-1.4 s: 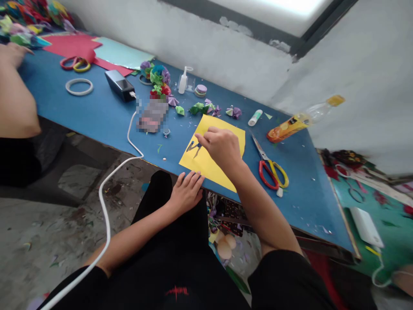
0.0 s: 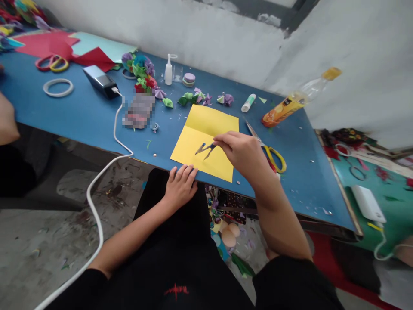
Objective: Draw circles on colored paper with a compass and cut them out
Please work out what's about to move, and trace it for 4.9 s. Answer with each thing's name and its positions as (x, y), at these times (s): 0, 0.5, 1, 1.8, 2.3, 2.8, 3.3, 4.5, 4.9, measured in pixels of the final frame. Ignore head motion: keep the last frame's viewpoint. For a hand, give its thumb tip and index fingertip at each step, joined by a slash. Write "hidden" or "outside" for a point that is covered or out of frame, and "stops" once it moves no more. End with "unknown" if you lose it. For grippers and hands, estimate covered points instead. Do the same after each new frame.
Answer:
blue and silver drawing compass: (209, 148) (208, 147) (209, 148) (210, 155) (206, 145) (219, 154) (208, 155) (232, 158) (230, 158)
right hand: (216, 140)/(211, 141) (214, 140)/(209, 140) (216, 140)/(209, 141) (215, 146)/(205, 147) (211, 133)/(210, 137) (224, 151)/(227, 158) (211, 143)/(219, 153) (243, 150)/(237, 152) (241, 150)/(235, 151)

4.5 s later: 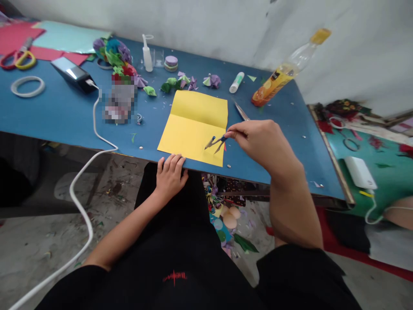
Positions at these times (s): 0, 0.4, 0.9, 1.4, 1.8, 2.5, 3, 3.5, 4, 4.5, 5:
blue and silver drawing compass: (219, 141) (218, 141) (219, 144) (224, 147) (214, 148) (225, 147) (222, 152) (221, 136) (191, 102) (177, 112) (176, 114)
right hand: (229, 131)/(224, 134) (227, 130)/(222, 133) (231, 132)/(220, 135) (235, 137)/(219, 141) (222, 134)/(217, 139) (233, 137)/(241, 148) (223, 139)/(234, 150) (226, 123)/(237, 140) (198, 92)/(194, 92) (178, 98)/(175, 105) (181, 101)/(176, 109)

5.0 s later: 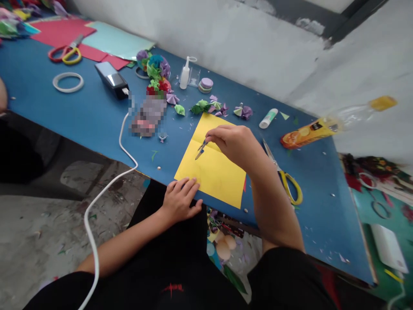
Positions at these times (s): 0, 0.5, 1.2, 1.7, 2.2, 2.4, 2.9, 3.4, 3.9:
blue and silver drawing compass: (203, 146) (201, 148) (198, 144) (198, 141) (197, 140) (199, 148) (212, 145) (204, 139) (207, 138)
right hand: (211, 135)/(204, 140) (209, 136)/(203, 141) (205, 134)/(204, 141) (201, 133)/(203, 139) (199, 134)/(203, 139) (206, 141)/(203, 147) (229, 136)/(215, 141) (218, 137)/(203, 141) (227, 132)/(209, 136)

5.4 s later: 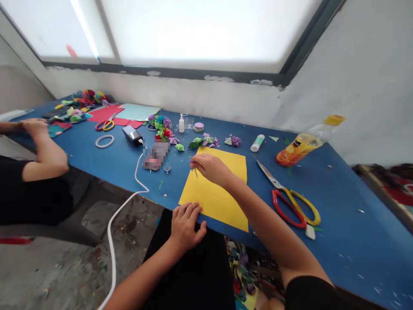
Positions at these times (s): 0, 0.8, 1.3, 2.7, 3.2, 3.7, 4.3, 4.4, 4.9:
blue and silver drawing compass: (195, 169) (196, 168) (207, 166) (217, 176) (213, 176) stops
right hand: (191, 162)/(191, 166) (197, 158)/(195, 160) (214, 156)/(211, 158) (221, 169)/(220, 167) (217, 170)/(215, 168) stops

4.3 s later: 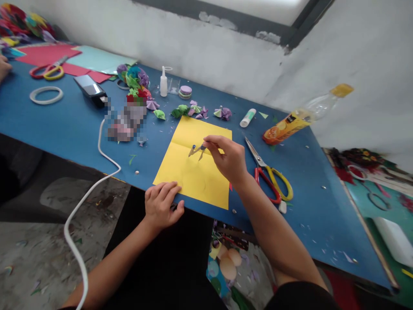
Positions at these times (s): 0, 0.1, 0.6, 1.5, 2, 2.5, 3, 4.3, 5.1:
blue and silver drawing compass: (199, 149) (199, 149) (199, 148) (200, 149) (200, 148) (200, 148) (201, 146) (212, 158) (201, 148)
right hand: (205, 142)/(201, 140) (204, 142)/(201, 140) (204, 142)/(200, 140) (205, 141)/(201, 139) (204, 141)/(200, 138) (204, 140)/(200, 137) (205, 138)/(202, 136) (223, 146)/(212, 148) (209, 137)/(197, 144)

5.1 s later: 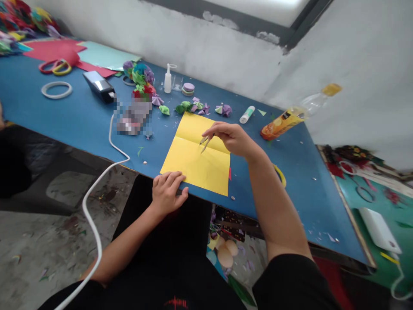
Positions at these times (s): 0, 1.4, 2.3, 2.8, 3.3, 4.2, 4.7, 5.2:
blue and silver drawing compass: (206, 141) (209, 144) (228, 150) (228, 151) (226, 151) (205, 140) (219, 145) (229, 149)
right hand: (213, 131)/(202, 137) (219, 137)/(217, 136) (235, 141)/(232, 140) (234, 142)/(231, 141) (231, 143)/(229, 141) (209, 132)/(207, 130) (225, 137)/(222, 135) (234, 142)/(231, 140)

